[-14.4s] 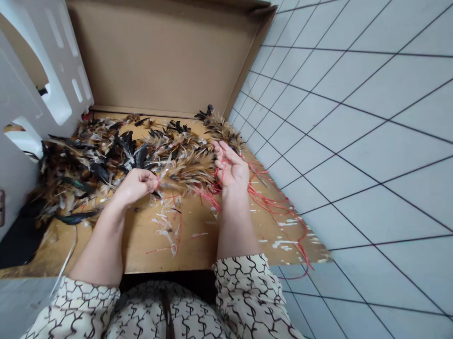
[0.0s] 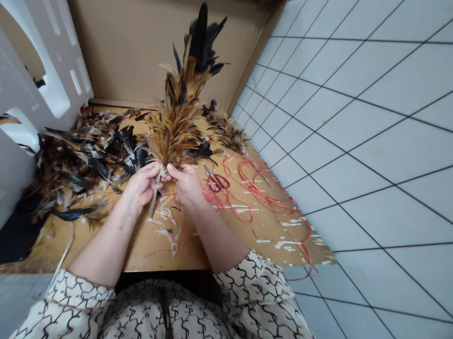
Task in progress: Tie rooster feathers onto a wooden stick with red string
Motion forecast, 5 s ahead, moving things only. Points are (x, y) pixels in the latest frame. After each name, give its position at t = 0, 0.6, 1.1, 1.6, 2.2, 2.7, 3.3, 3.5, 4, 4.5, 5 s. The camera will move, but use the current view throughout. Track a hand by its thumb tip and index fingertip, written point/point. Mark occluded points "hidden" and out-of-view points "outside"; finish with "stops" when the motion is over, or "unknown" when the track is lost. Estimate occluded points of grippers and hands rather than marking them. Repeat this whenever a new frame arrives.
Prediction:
feather duster on wooden stick: (178, 113) (189, 122) (183, 121) (179, 124) (203, 146) (201, 146) (207, 150) (207, 156) (196, 174) (180, 114) (185, 118)
red string: (212, 196) (210, 194) (207, 192) (202, 188) (211, 192) (181, 191) (185, 190) (196, 188) (218, 189) (203, 183) (205, 191)
left hand: (164, 166)/(161, 166) (166, 167)/(164, 168) (164, 166)/(161, 168) (161, 163)/(156, 165) (164, 173)/(170, 174) (165, 172)/(169, 171) (167, 173)/(171, 172) (166, 172)/(171, 174) (158, 181)/(156, 181) (145, 165)/(144, 165) (161, 168)/(154, 168)
right hand: (164, 163)/(168, 166) (164, 163)/(169, 172) (161, 167)/(167, 170) (159, 173)/(160, 178) (166, 169)/(166, 172) (171, 164)/(169, 166) (183, 162)/(176, 155) (198, 157)/(192, 146) (237, 156)/(235, 144) (218, 163)/(218, 165) (163, 169)/(160, 173)

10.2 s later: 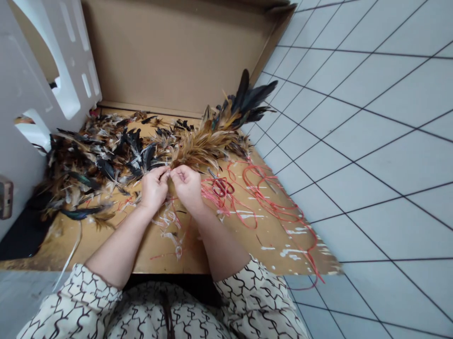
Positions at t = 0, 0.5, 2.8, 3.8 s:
feather duster on wooden stick: (207, 139) (210, 149) (152, 116) (158, 124)
red string: (210, 190) (215, 193) (208, 185) (198, 174)
left hand: (167, 172)/(172, 169) (166, 174)/(172, 170) (147, 160)/(142, 163) (159, 163)/(157, 163)

